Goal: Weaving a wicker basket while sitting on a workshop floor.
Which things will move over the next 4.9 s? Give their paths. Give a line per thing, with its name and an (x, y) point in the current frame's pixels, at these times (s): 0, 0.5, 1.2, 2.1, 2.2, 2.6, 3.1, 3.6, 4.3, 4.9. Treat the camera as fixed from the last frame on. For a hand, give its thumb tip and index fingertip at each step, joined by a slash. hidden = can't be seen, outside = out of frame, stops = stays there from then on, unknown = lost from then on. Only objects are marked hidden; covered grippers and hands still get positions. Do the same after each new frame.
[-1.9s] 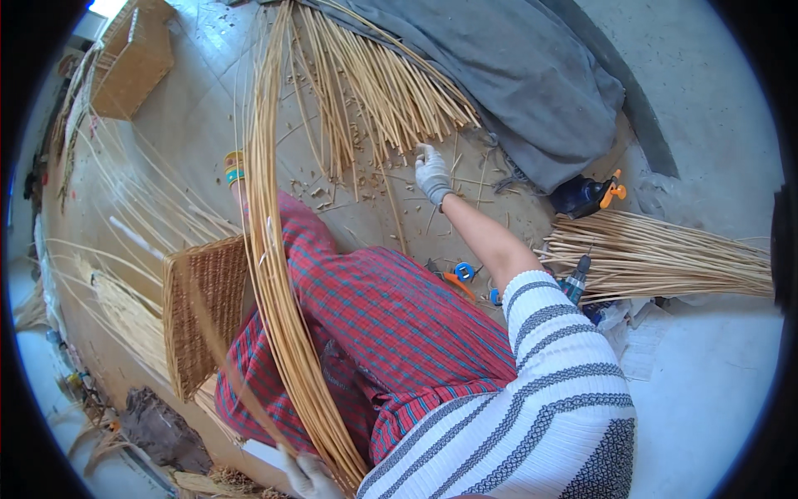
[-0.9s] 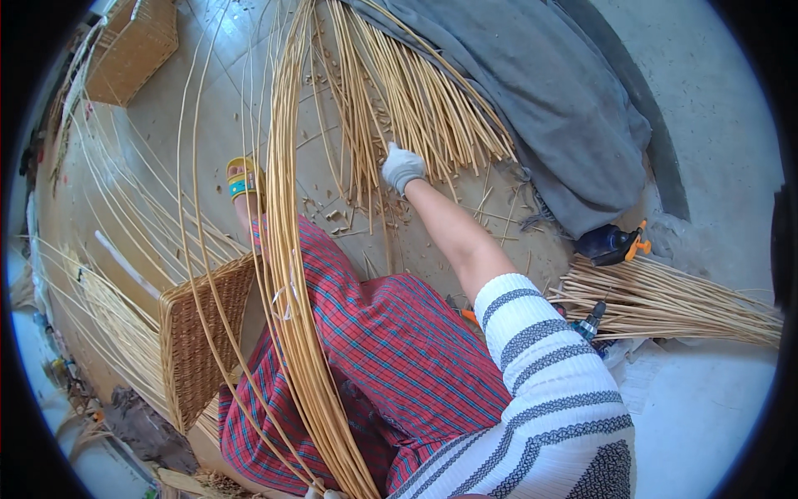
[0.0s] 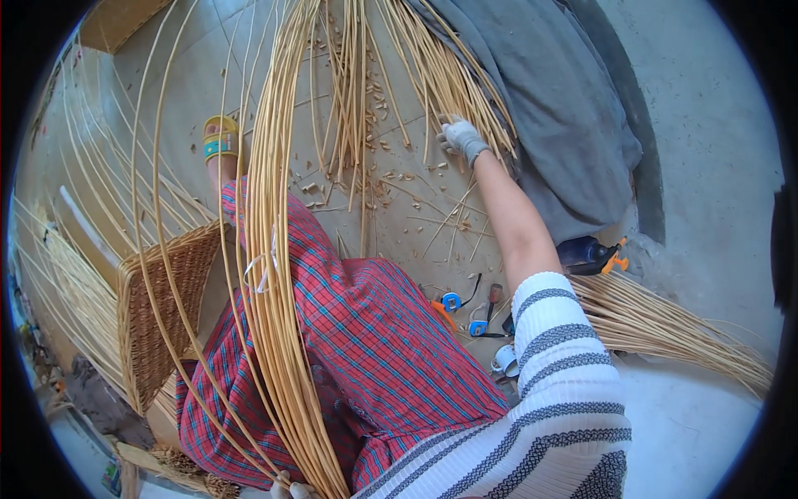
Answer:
pair of long willow rods: (156, 262) (137, 232) (126, 211) (126, 184) (123, 189) (125, 178) (118, 191) (127, 190) (125, 205) (168, 268)
loose pile of willow rods: (430, 75) (432, 81) (410, 79) (401, 78) (391, 80) (386, 83) (385, 91) stops
long willow rod: hidden hidden hidden hidden hidden (456, 98) (449, 111) (424, 111) (425, 105) (455, 119)
long willow rod: hidden hidden hidden hidden hidden hidden hidden hidden (390, 103) (432, 110)
left hand: (300, 487)/(294, 478) (296, 479)/(284, 475) (287, 479)/(278, 468) (288, 479)/(278, 470) (287, 480)/(279, 469) (287, 477)/(277, 468) (286, 478)/(277, 469) (291, 479)/(285, 469) (290, 476)/(278, 467) (292, 463)/(284, 453)
right hand: (441, 129)/(438, 126) (425, 168)/(424, 158) (378, 169)/(387, 146) (414, 163)/(429, 135) (397, 163)/(415, 137) (378, 170)/(393, 147) (476, 148)/(474, 129) (400, 171)/(413, 141) (413, 165)/(416, 141) (435, 167)/(424, 161)

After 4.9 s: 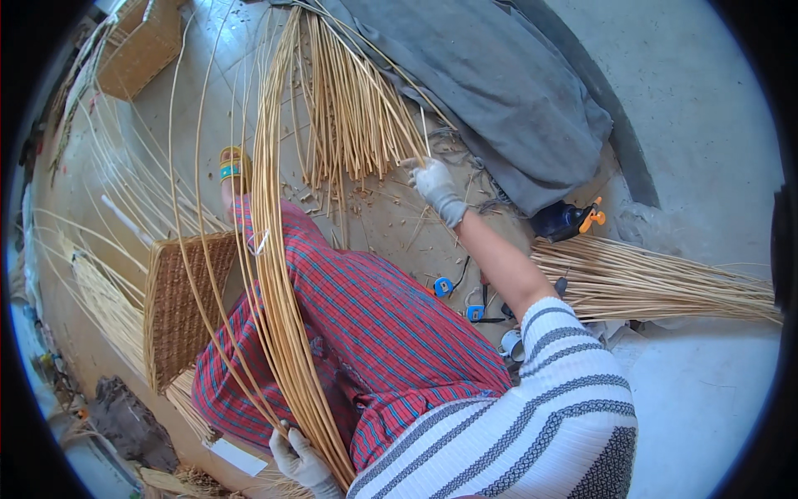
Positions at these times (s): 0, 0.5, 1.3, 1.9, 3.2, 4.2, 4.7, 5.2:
pair of long willow rods: (194, 249) (188, 254) (209, 255) (219, 269) outside (243, 325) (244, 334) hidden
long willow rod: (424, 128) (432, 133) (423, 111) (426, 108) outside (294, 268) (291, 280) (389, 96)
long willow rod: (399, 122) (420, 111) (427, 107) (430, 105) outside (268, 313) (267, 328) hidden
left hand: (288, 433)/(283, 424) (294, 437)/(286, 428) (295, 431)/(288, 421) (300, 431)/(293, 423) outside/(223, 487) (298, 409)/(288, 386) (311, 415)/(298, 393) (279, 414)/(255, 399)
right hand: (409, 168)/(400, 165) (443, 155)/(449, 152) (434, 141)/(423, 143) (443, 139)/(430, 142) outside/(300, 497) (328, 385)/(326, 389) (313, 390)/(308, 385) (402, 139)/(391, 137)

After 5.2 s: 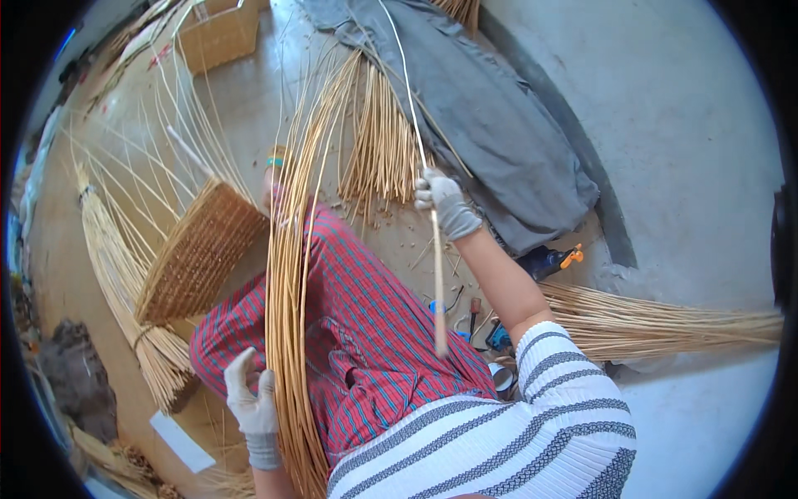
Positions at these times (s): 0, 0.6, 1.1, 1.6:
long willow rod: (418, 137) (417, 174) (416, 288) (403, 429)
left hand: (266, 372)/(248, 350) (380, 307)/(377, 290) unknown
right hand: (424, 168)/(416, 165) (412, 193)/(407, 192) (467, 205)/(468, 209) (478, 370)/(478, 374)

